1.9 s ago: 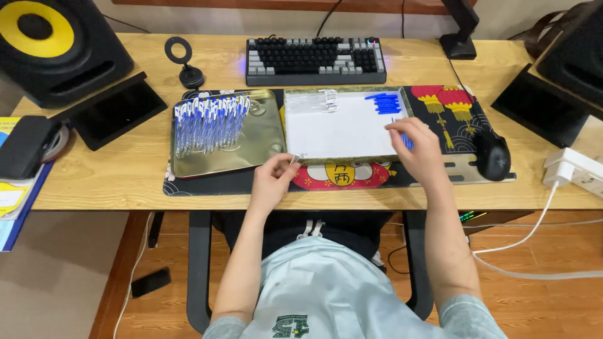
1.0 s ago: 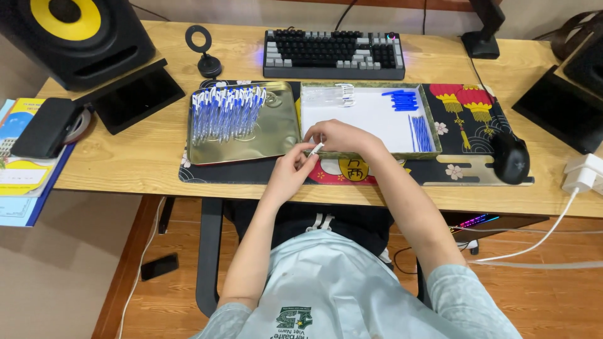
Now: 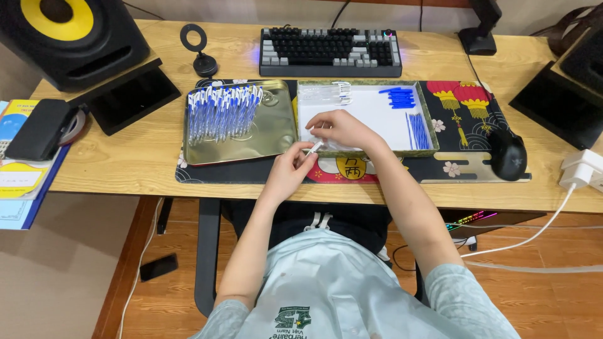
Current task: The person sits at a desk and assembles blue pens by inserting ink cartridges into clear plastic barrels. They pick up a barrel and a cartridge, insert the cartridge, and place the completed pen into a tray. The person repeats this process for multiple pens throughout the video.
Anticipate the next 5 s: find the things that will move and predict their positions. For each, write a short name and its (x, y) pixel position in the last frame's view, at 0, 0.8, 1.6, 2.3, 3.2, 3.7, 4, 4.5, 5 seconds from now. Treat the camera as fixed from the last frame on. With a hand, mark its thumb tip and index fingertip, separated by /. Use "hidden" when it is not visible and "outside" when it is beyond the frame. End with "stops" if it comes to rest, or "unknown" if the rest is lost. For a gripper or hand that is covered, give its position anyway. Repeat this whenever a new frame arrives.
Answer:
clear pen barrel with white clip: (312, 150) (323, 112) (323, 115) (325, 114) (326, 115) (323, 117) (325, 118) stops
thin blue ink cartridge: (408, 131) (408, 131) (408, 131) (408, 131) (408, 131) (408, 131) (407, 127) (405, 119) (386, 95)
left hand: (313, 158)/(314, 148) (331, 116)/(333, 105) (329, 120)/(331, 111) (331, 118)/(333, 109) (332, 117)/(334, 110) stops
right hand: (313, 133)/(307, 128) (349, 99)/(348, 104) (342, 109)/(342, 112) (364, 107)/(365, 105) (415, 111)/(417, 113) (407, 122)/(416, 117) (405, 134)/(415, 125) (407, 127)/(419, 130) (386, 103)/(387, 99)

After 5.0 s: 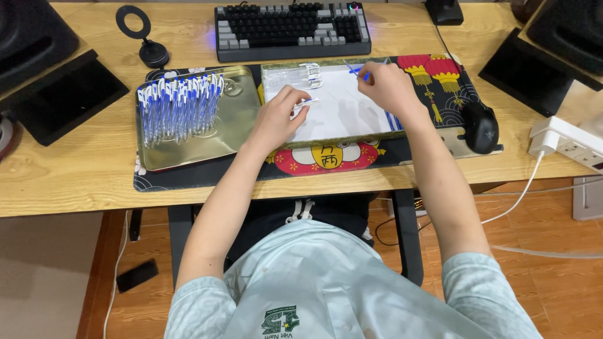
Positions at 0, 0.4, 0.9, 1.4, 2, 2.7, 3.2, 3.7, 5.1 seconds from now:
clear pen barrel with white clip: (301, 105) (298, 103) (299, 102) (308, 100) (313, 117) (293, 118) (292, 120) (285, 120) (307, 134)
thin blue ink cartridge: (363, 77) (349, 89) (356, 93) (363, 90) (383, 118) (284, 128) (283, 124) (273, 127) hidden
blue plastic pen plunger: hidden hidden hidden hidden hidden hidden hidden (356, 93) (334, 124)
left hand: (306, 108)/(309, 99) (304, 106)/(306, 97) (306, 104)/(307, 97) (314, 103)/(318, 96) (320, 119)/(324, 113) (302, 120)/(306, 112) (300, 120)/(303, 113) (293, 121)/(296, 114) (313, 139)/(322, 127)
right hand: (362, 83)/(362, 78) (347, 89)/(340, 80) (357, 94)/(347, 84) (369, 85)/(373, 78) (388, 101)/(388, 98) (371, 82)/(370, 78) unknown

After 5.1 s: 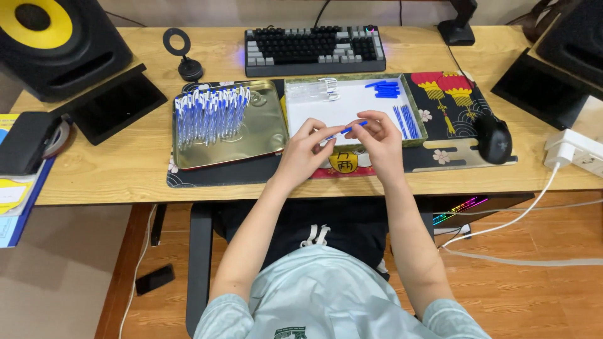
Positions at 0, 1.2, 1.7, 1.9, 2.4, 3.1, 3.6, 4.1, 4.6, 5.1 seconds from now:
clear pen barrel with white clip: (329, 137) (328, 142) (300, 113) (251, 91) (251, 101) (258, 107) (326, 154) (320, 171) (325, 172) (328, 175)
blue plastic pen plunger: (354, 127) (337, 138) (309, 102) (255, 78) (244, 71) (244, 78) (320, 122) (309, 146) (318, 158) (323, 162)
left hand: (335, 142)/(343, 130) (333, 143)/(337, 135) (302, 118)/(301, 107) (257, 91)/(257, 89) (249, 85)/(245, 59) (261, 93)/(250, 68) (327, 146)/(321, 117) (305, 151)/(313, 138) (325, 171)/(312, 137) (328, 174)/(324, 151)
right hand: (354, 127)/(356, 119) (339, 141)/(340, 138) (363, 130)/(355, 124) (370, 129)/(362, 125) (363, 133)/(354, 131) (356, 139)/(347, 137) (321, 165)/(313, 157) (326, 178)/(311, 178) (331, 171)/(318, 175) (330, 177)/(319, 183)

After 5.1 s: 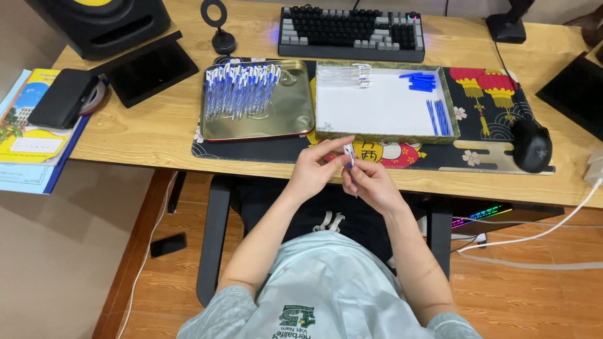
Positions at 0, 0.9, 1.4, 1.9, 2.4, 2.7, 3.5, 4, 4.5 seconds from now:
clear pen barrel with white clip: (351, 162) (280, 89) (286, 92) (289, 85) stops
clear pen barrel with white clip: hidden hidden hidden hidden hidden hidden (341, 89) (328, 75) (319, 91)
left hand: (352, 161)/(351, 137) (285, 76)/(272, 76) (238, 67)/(234, 76) (294, 81)/(283, 86) (332, 77)/(338, 79) (338, 84)/(350, 68) (350, 89)/(347, 87) (326, 85)/(329, 73) (318, 99)/(321, 87)
right hand: (353, 164)/(341, 170) (349, 163)/(338, 151) (353, 162)/(341, 159) (354, 162)/(342, 161) (356, 161)/(346, 161) (355, 161)/(344, 161) (357, 153)/(345, 153) (332, 117)/(332, 111) (327, 122)/(323, 117)

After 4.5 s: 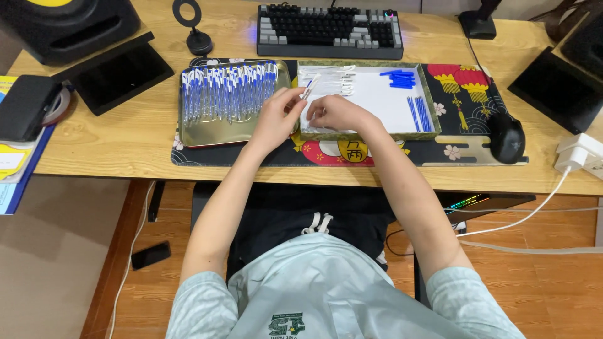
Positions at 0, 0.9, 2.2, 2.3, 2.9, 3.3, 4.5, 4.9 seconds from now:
clear pen barrel with white clip: (304, 94) (315, 94) (324, 82) (328, 85) (326, 86) (318, 89) (337, 102) (343, 112)
bunch of blue ink cartridges: (420, 114) (420, 114) (420, 114) (420, 114) (420, 114) (420, 114) (420, 114) (411, 96)
left hand: (304, 102)/(306, 90) (311, 101)/(318, 91) (328, 87)/(336, 78) (328, 89)/(336, 78) (325, 91)/(332, 82) (322, 95)/(329, 85) (336, 110)/(344, 101) (342, 119)/(348, 111)
right hand: (313, 125)/(309, 120) (343, 104)/(341, 95) (391, 100)/(395, 100) (397, 110)/(399, 109) (402, 120)/(401, 127) (396, 122)/(395, 127) (401, 113)/(416, 111) (402, 108)/(413, 105)

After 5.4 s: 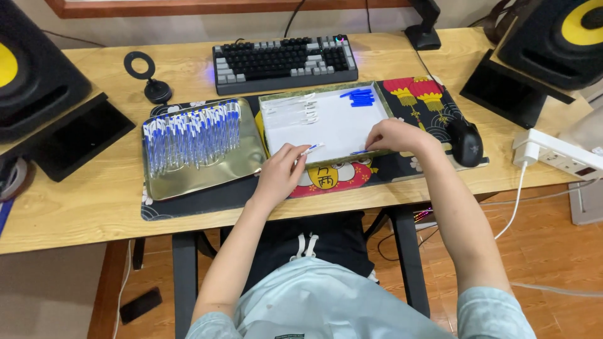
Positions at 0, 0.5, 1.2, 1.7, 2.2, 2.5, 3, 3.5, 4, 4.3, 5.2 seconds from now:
clear pen barrel with white clip: (303, 153) (304, 151) (283, 145) (284, 152) (285, 152) (286, 150) (281, 148) (275, 148) (279, 149) stops
thin blue ink cartridge: (370, 143) (366, 125) (338, 137) (335, 122) (337, 124) (327, 128) (279, 150) (273, 150) (278, 150) stops
blue plastic pen plunger: hidden hidden hidden hidden hidden hidden (358, 110) (359, 108) (330, 117) (309, 133) (303, 139)
left hand: (305, 159)/(309, 150) (305, 157)/(309, 147) (289, 150)/(294, 136) (295, 151)/(296, 140) (294, 151)/(298, 140) (295, 152)/(300, 140) (290, 148)/(294, 138) (285, 148)/(289, 137) (287, 149)/(292, 139) stops
right hand: (370, 151)/(365, 149) (365, 129)/(357, 121) (341, 139)/(330, 130) (334, 124)/(334, 106) (338, 121)/(338, 114) (329, 125)/(330, 119) (354, 103)/(349, 101) (358, 109)/(360, 106) (332, 112)/(330, 110) (316, 128)/(311, 125) (311, 134)/(305, 131)

